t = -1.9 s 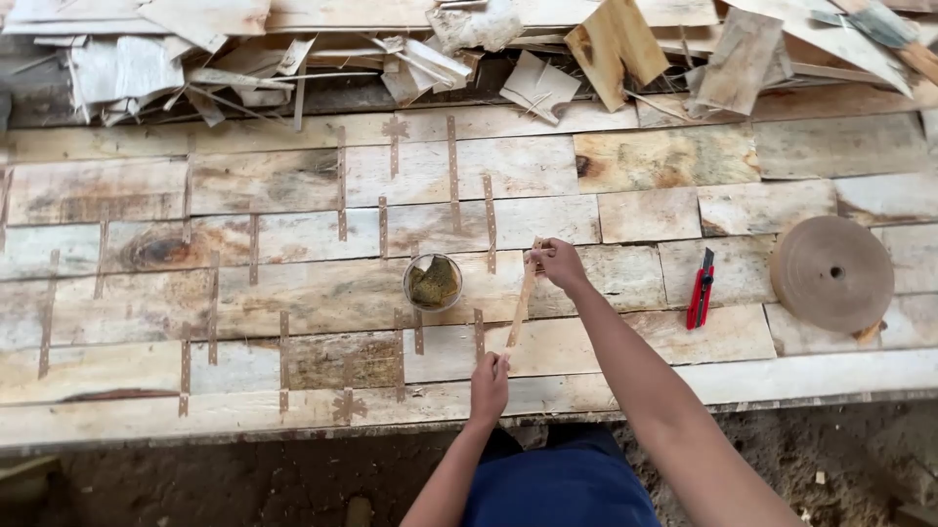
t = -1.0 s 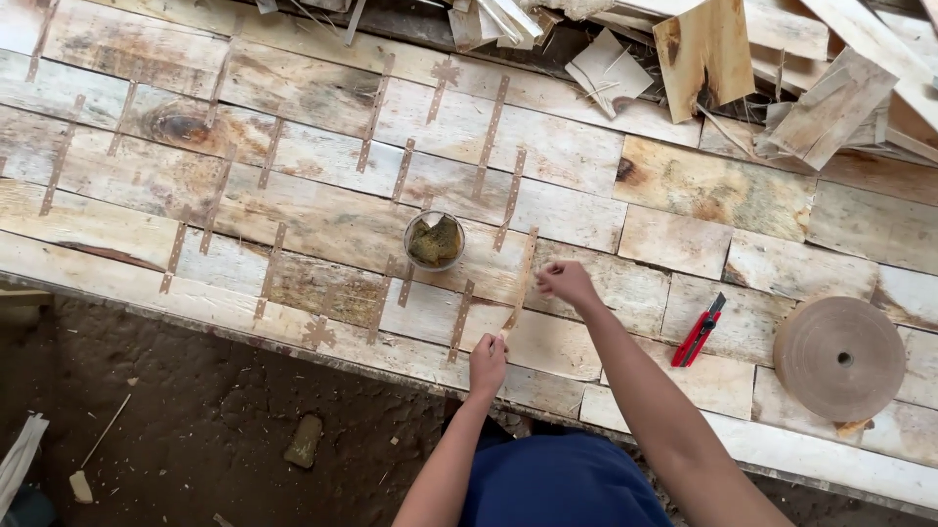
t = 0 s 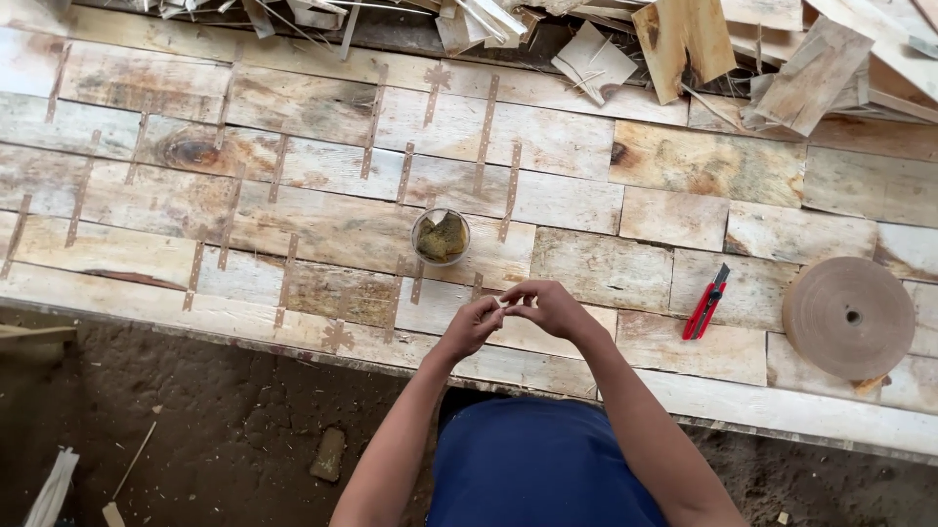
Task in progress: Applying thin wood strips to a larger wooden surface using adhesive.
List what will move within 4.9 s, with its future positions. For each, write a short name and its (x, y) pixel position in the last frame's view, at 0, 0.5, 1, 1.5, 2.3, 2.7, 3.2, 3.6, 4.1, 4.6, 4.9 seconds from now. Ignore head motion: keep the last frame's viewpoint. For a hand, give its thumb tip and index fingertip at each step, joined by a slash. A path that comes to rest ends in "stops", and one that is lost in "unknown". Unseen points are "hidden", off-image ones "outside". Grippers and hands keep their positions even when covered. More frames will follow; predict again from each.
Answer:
clear plastic cup with sponge: (440, 236) (440, 236) (440, 236) (440, 236) (440, 236) (440, 236) (444, 240) (457, 256) stops
strip of brown perforated tape: (501, 303) (477, 301) (464, 280) (460, 270) (509, 266) (512, 254) (527, 225) (436, 196) (443, 246) (447, 247) (454, 256)
left hand: (503, 311)/(501, 322) (475, 301)/(477, 293) (462, 283)/(465, 267) (459, 268)/(455, 247) (370, 249)/(365, 252) (399, 244)/(392, 239) (411, 251)/(416, 242) (422, 259)/(424, 252) (424, 266)/(433, 260) (441, 285)/(462, 258) (441, 284)/(457, 255)
right hand: (507, 312)/(501, 302) (481, 307)/(478, 300) (465, 286)/(465, 282) (462, 274)/(461, 274) (523, 247)/(529, 242) (525, 243)/(531, 240) (535, 233)/(539, 232) (435, 196)/(444, 194) (453, 251)/(458, 252) (460, 260)/(463, 257) (462, 258)/(462, 257)

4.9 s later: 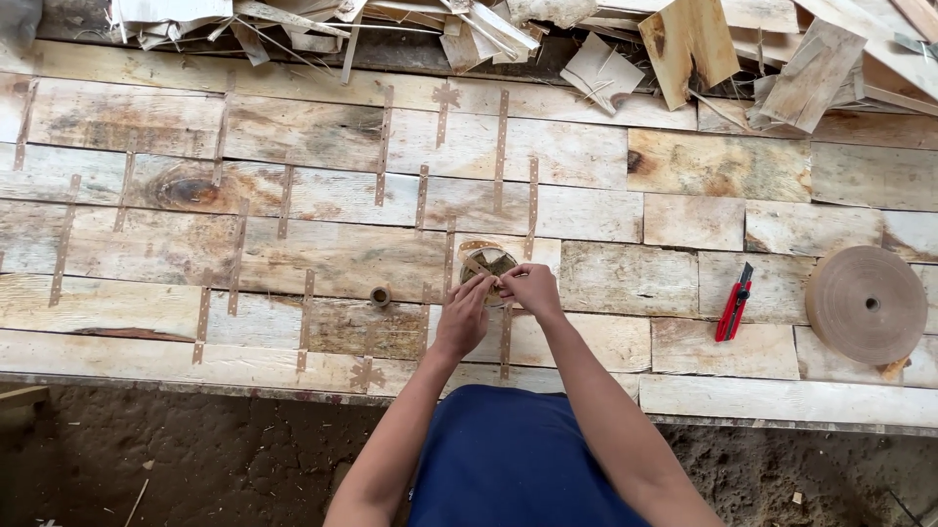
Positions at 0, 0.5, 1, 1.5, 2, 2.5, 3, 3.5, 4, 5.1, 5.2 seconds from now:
strip of brown perforated tape: (491, 280) (494, 281) (493, 280) (493, 279) (489, 271) (496, 283) (504, 290) (509, 295) (518, 297) (557, 307) (586, 315)
left hand: (478, 309)/(494, 278) (478, 310)/(491, 277) (480, 310)/(489, 275) (483, 317)/(498, 275) (486, 315)/(495, 267) (485, 316)/(492, 265) (493, 315)/(491, 267) (504, 317)/(493, 271) stops
right hand: (502, 281)/(500, 280) (500, 287)/(500, 291) (497, 284)/(496, 293) (495, 280)/(494, 293) (495, 284)/(494, 290) (501, 286)/(500, 293) (513, 296)/(510, 302) (523, 305)/(520, 310) (539, 312)/(538, 318) (612, 331)/(607, 338) (633, 329)/(628, 338)

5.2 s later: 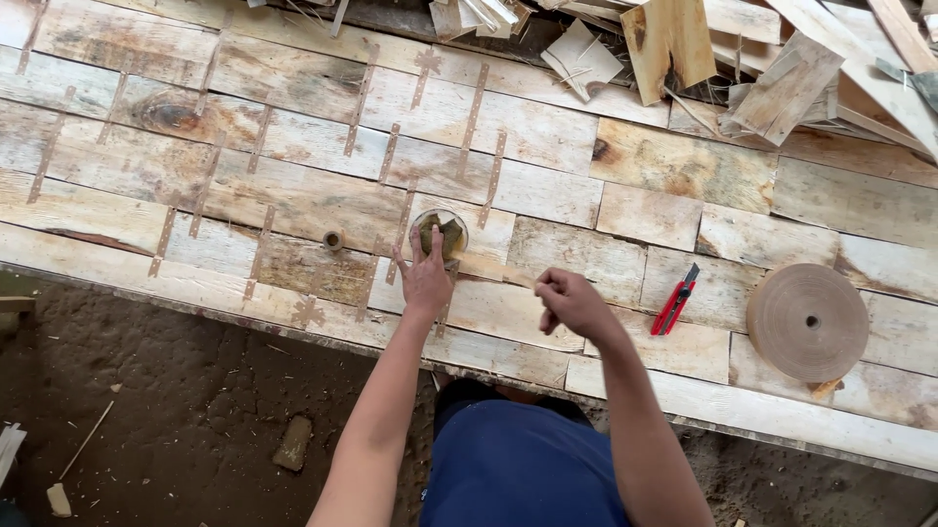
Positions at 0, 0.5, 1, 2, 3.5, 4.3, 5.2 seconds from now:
strip of brown perforated tape: (498, 271) (570, 291) (584, 263) (573, 232) (565, 255) (522, 249) (511, 242)
left hand: (442, 274)/(437, 228) (561, 277)/(572, 266) (573, 272)/(579, 243) (577, 243)/(559, 218) (538, 268)/(543, 245) (505, 311)/(498, 283) (497, 298)/(487, 294)
right hand: (539, 290)/(535, 299) (580, 288)/(576, 300) (593, 265)/(588, 270) (586, 236)/(606, 227) (600, 248)/(616, 228) (541, 193)/(545, 177) (520, 193)/(523, 177)

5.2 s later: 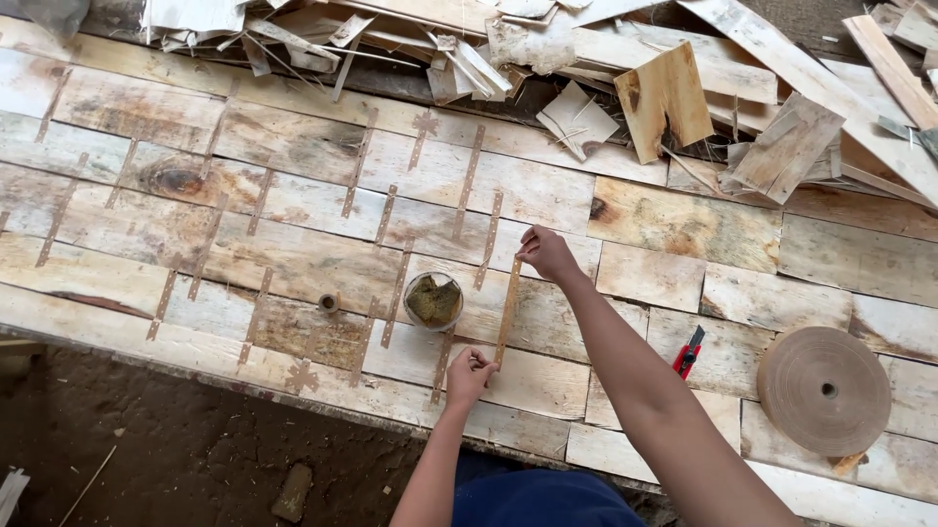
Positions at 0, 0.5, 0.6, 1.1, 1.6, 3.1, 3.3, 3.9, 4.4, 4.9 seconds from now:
right hand: (518, 261)/(520, 244) (519, 261)/(521, 247) (520, 261)/(521, 247) (519, 258)/(521, 246) (518, 259)/(520, 246) (512, 276)/(529, 265) (510, 282)/(527, 271) (512, 285)/(529, 273) (505, 311)/(526, 297) (502, 329)/(522, 317)

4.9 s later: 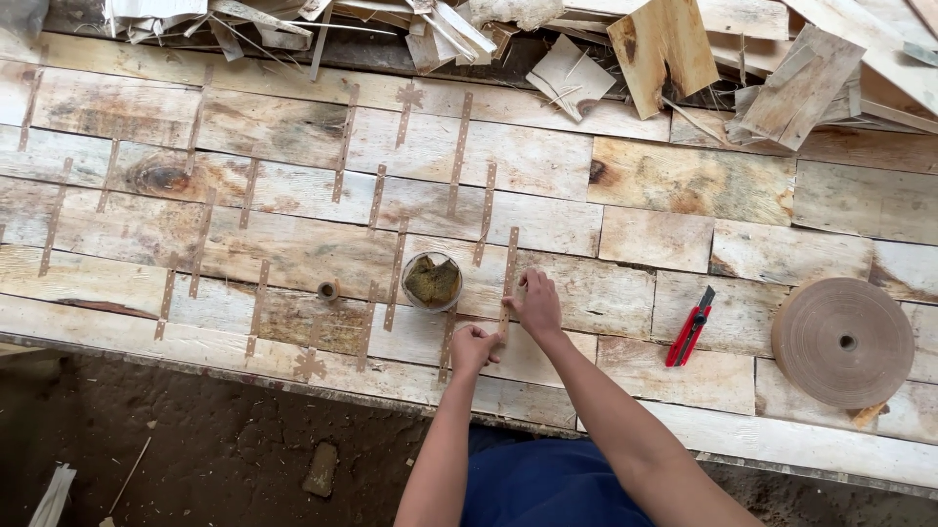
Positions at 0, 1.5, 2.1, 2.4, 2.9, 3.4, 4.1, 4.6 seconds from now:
strip of brown perforated tape: (509, 283) (505, 293) (510, 286) (511, 283) (508, 297) (511, 305) (523, 304) (510, 312)
left hand: (502, 336)/(489, 340) (508, 368)/(501, 342) (506, 376)/(504, 350) (507, 370)/(505, 346) (505, 368)/(509, 337) (503, 364)/(506, 333) (514, 371)/(510, 365) (487, 367)/(502, 345)
right hand: (502, 300)/(521, 286) (499, 335)/(494, 308) (497, 322)/(501, 290) (499, 322)/(504, 287) (489, 281)/(509, 245) (485, 263)/(511, 228) (496, 325)/(502, 292) (504, 343)/(501, 325)

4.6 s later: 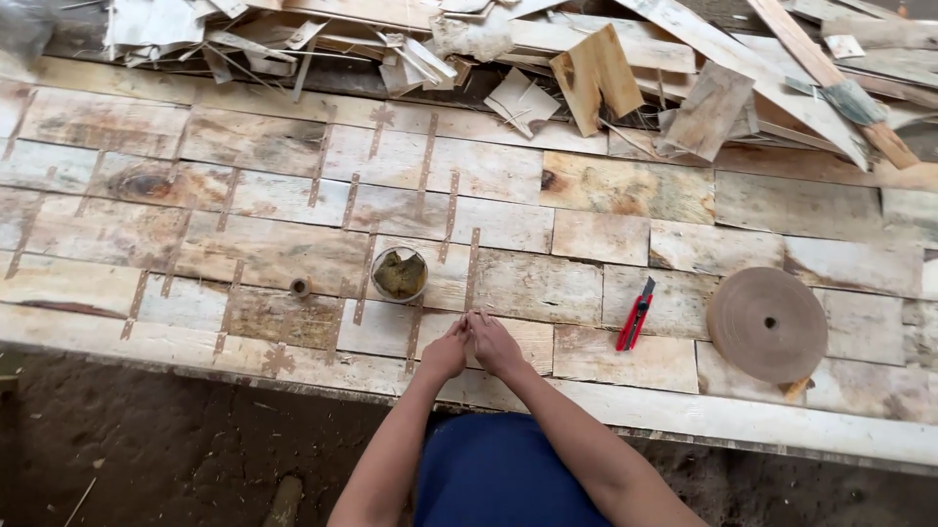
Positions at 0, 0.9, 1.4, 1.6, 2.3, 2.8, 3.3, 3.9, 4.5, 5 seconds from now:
clear plastic cup with sponge: (399, 274) (399, 274) (399, 274) (398, 277) (441, 294) (454, 301) stops
strip of brown perforated tape: (471, 278) (440, 258) stops
small roll of brown tape: (299, 287) (299, 287) (295, 282) (294, 280) (360, 295) (418, 320) (424, 341) (431, 344) (417, 347) (419, 338)
left hand: (455, 353)/(469, 335) (389, 280)/(399, 274) (313, 289)/(302, 267) (309, 296)/(310, 279) (378, 295)/(361, 271) (420, 330)/(414, 297) (440, 357)/(428, 307) (447, 352)/(445, 336) (425, 343)/(433, 348) (427, 344)/(427, 349)
right hand: (471, 331)/(468, 316) (470, 316)/(473, 317) (413, 289)/(429, 289) (405, 288)/(421, 292) (452, 315)/(468, 306) (477, 321)/(494, 309) (434, 349)/(443, 319) (447, 344)/(457, 326) (446, 335)/(456, 322) (426, 338)/(434, 321)

